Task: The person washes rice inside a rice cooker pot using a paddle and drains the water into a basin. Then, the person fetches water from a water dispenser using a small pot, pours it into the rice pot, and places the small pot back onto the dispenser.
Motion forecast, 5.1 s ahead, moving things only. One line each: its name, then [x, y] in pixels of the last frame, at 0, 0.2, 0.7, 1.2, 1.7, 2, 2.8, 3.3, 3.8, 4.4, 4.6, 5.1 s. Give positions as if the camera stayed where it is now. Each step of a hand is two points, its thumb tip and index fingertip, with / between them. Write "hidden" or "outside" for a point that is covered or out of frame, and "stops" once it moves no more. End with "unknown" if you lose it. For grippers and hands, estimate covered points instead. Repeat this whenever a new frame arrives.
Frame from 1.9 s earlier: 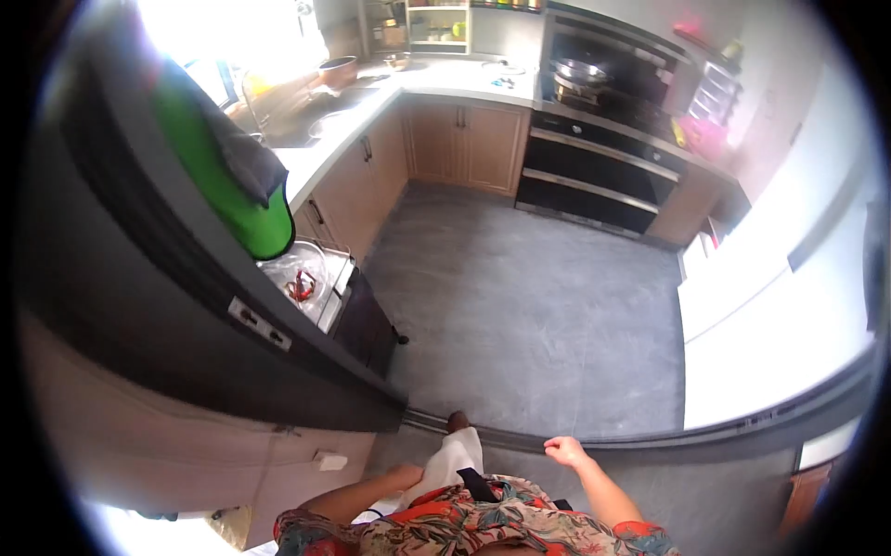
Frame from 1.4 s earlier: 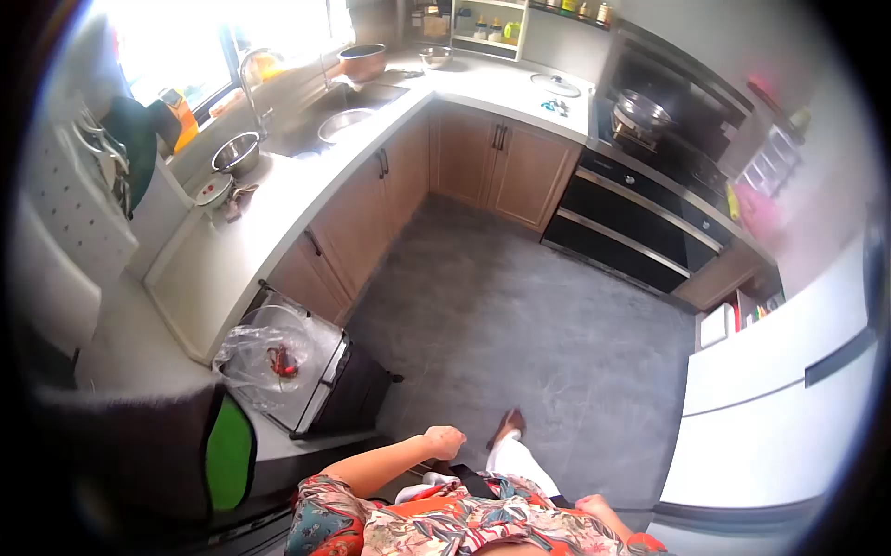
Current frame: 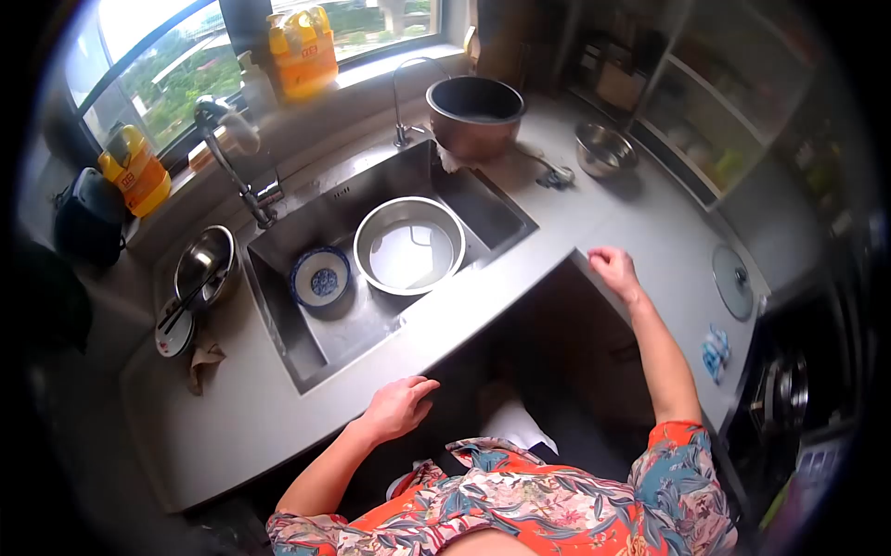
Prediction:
white rice paddle: [537, 160] [537, 160] [546, 144] [485, 95] [481, 125] [474, 127] [459, 101] [477, 132] [477, 114] [479, 132] [475, 115] [491, 125]
left hand: [429, 405]/[436, 384] [450, 323]/[454, 305] [476, 224]/[476, 211] [475, 145]/[474, 111] [474, 155]/[472, 115] stops
right hand: [593, 259]/[588, 254] [568, 174]/[564, 167] [562, 156]/[556, 144] [508, 93]/[503, 93] [502, 108]/[497, 113] [498, 113]/[494, 115] [489, 93]/[486, 96] [502, 115]/[499, 120] [505, 104]/[501, 107] [501, 114]/[495, 116] [497, 104]/[495, 106] [512, 108]/[510, 112]

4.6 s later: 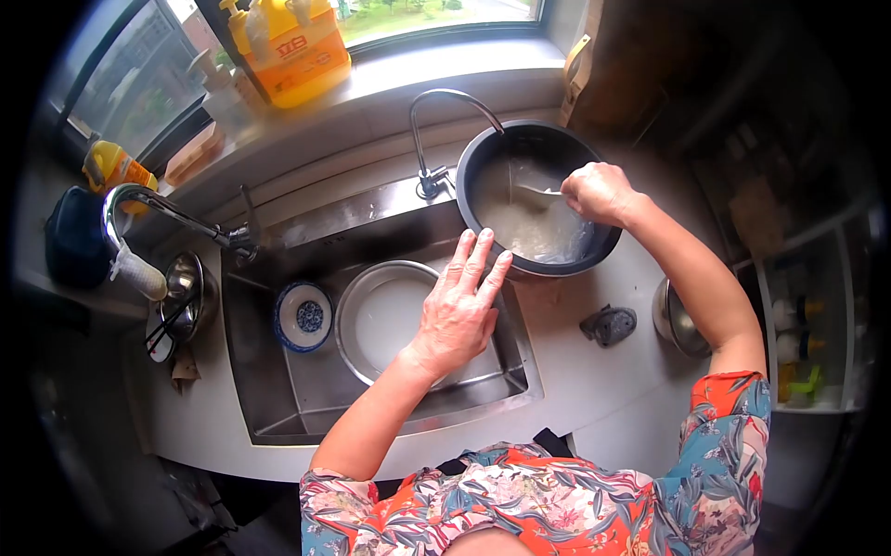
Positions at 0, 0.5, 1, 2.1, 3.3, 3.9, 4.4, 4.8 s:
white rice paddle: [539, 196] [551, 234] [537, 212] [529, 224] [538, 202] [544, 230] [530, 220] [554, 182]
right hand: [575, 200]/[574, 199] [592, 229]/[587, 231] [577, 213]/[572, 212] [573, 222]/[570, 221] [576, 204]/[574, 205] [573, 234]/[568, 235] [569, 221]/[566, 219] [591, 184]/[587, 186]

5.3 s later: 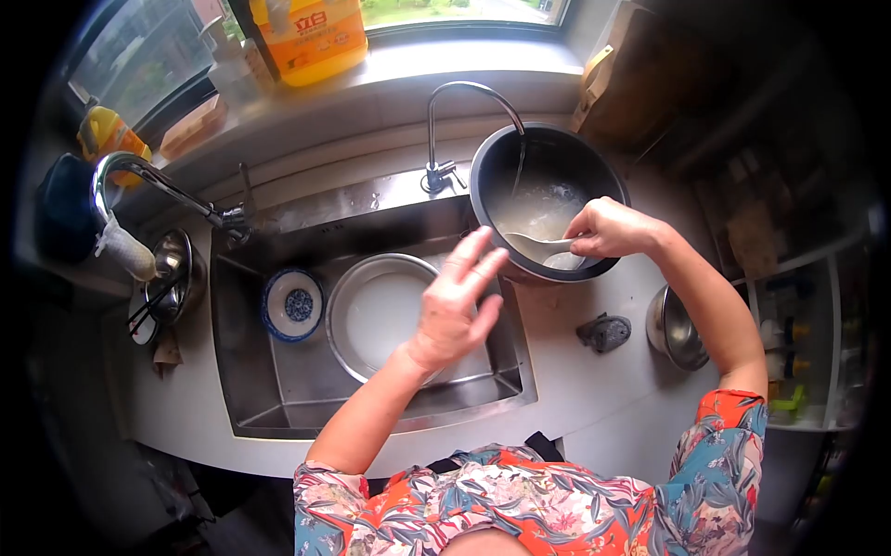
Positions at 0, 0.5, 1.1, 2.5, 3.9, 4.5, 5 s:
white rice paddle: [540, 246] [563, 176] [540, 247] [539, 213] [567, 181] [545, 248] [559, 194]
small chrome faucet lever: [457, 177] [457, 177] [457, 172] [450, 157] stops
left hand: [494, 301]/[504, 252] [454, 217]/[450, 207] [474, 197]/[478, 191] [490, 193]/[478, 174] stops
right hand: [578, 248]/[571, 243] [601, 188]/[600, 188] [583, 245]/[577, 244] [579, 220]/[575, 220] [604, 191]/[599, 191] [585, 250]/[580, 245] [591, 204]/[589, 202]

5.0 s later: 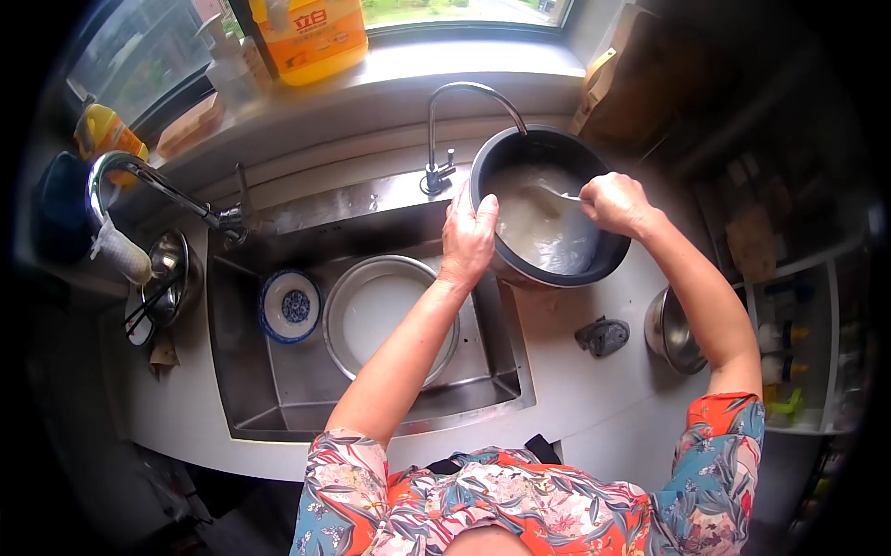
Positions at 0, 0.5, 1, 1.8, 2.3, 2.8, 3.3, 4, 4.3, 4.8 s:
rice cooker inner pot: [549, 208] [548, 209] [550, 208] [541, 212] [520, 248] [510, 304] [502, 307] [499, 309] stops
white rice paddle: [560, 197] [560, 238] [594, 182] [639, 159] [630, 165] [574, 189] [536, 185] [513, 181] [507, 175] [486, 172]
right hand: [592, 208]/[589, 206] [598, 241]/[592, 239] [639, 223]/[633, 210] [613, 204]/[617, 187] [601, 230]/[604, 198] [563, 274]/[566, 236] [533, 279]/[539, 234] [513, 284]/[526, 233] [516, 279]/[521, 229] [495, 282]/[510, 226]

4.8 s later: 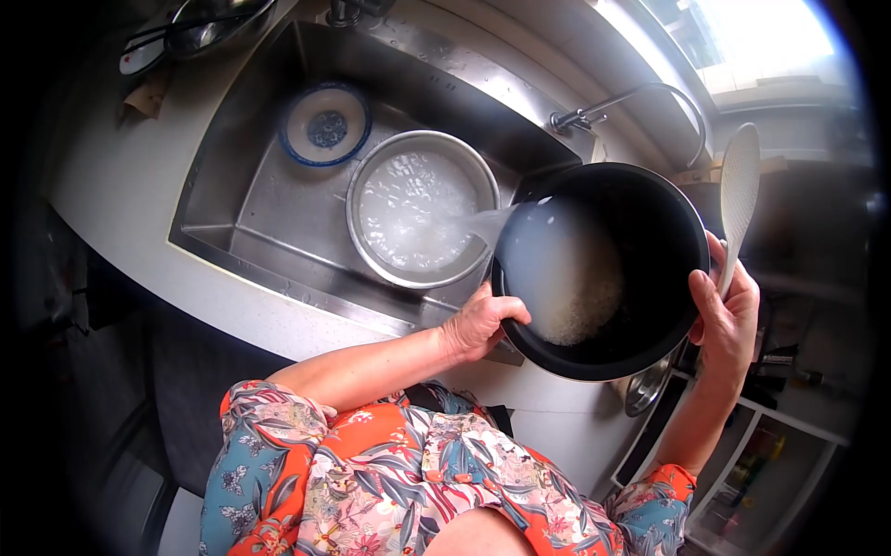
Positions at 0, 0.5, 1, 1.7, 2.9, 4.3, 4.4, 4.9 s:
white rice paddle: [738, 202] [743, 194] [745, 189] [733, 184] [723, 175] [717, 163] [716, 162] [712, 157]
left hand: [527, 317]/[542, 280] [525, 316]/[541, 284] [524, 317]/[539, 285] [521, 319]/[538, 294] [519, 318]/[537, 300] [513, 321]/[529, 302] stops
right hand: [698, 268]/[701, 234] [703, 266]/[705, 228] [706, 263]/[707, 225] [699, 259]/[699, 224] [691, 250]/[689, 218] [685, 240]/[683, 210] stops

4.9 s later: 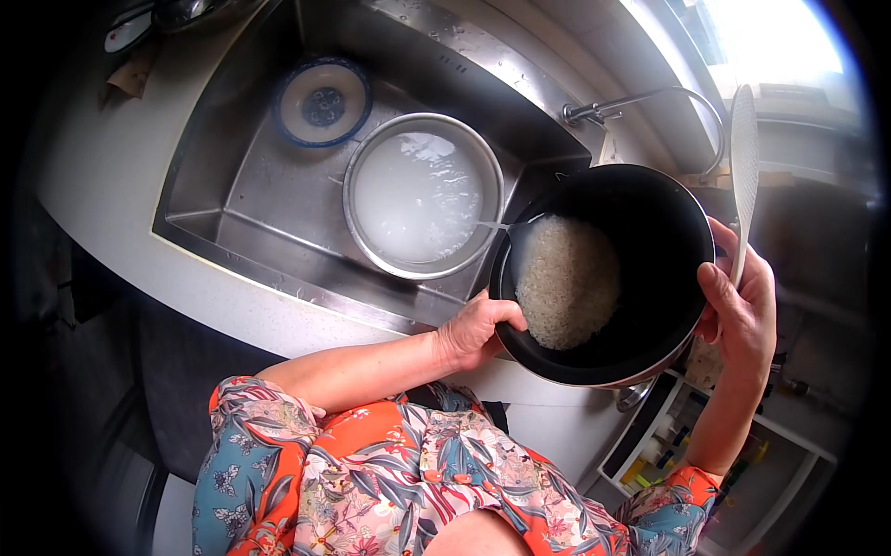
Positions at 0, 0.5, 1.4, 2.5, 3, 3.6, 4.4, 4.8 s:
rice cooker inner pot: [601, 275] [601, 275] [599, 273] [596, 272] [558, 250] [609, 260] [653, 247] [653, 247]
white rice paddle: [743, 179] [741, 175] [737, 167] [729, 158] [714, 226] [688, 326] [686, 239] [693, 233]
left hand: [520, 322]/[535, 303] [517, 323]/[534, 303] [515, 321]/[534, 299] [511, 321]/[529, 302] [485, 277]/[500, 240] [613, 250]/[639, 198] [651, 220]/[644, 174] [491, 265]/[491, 212]

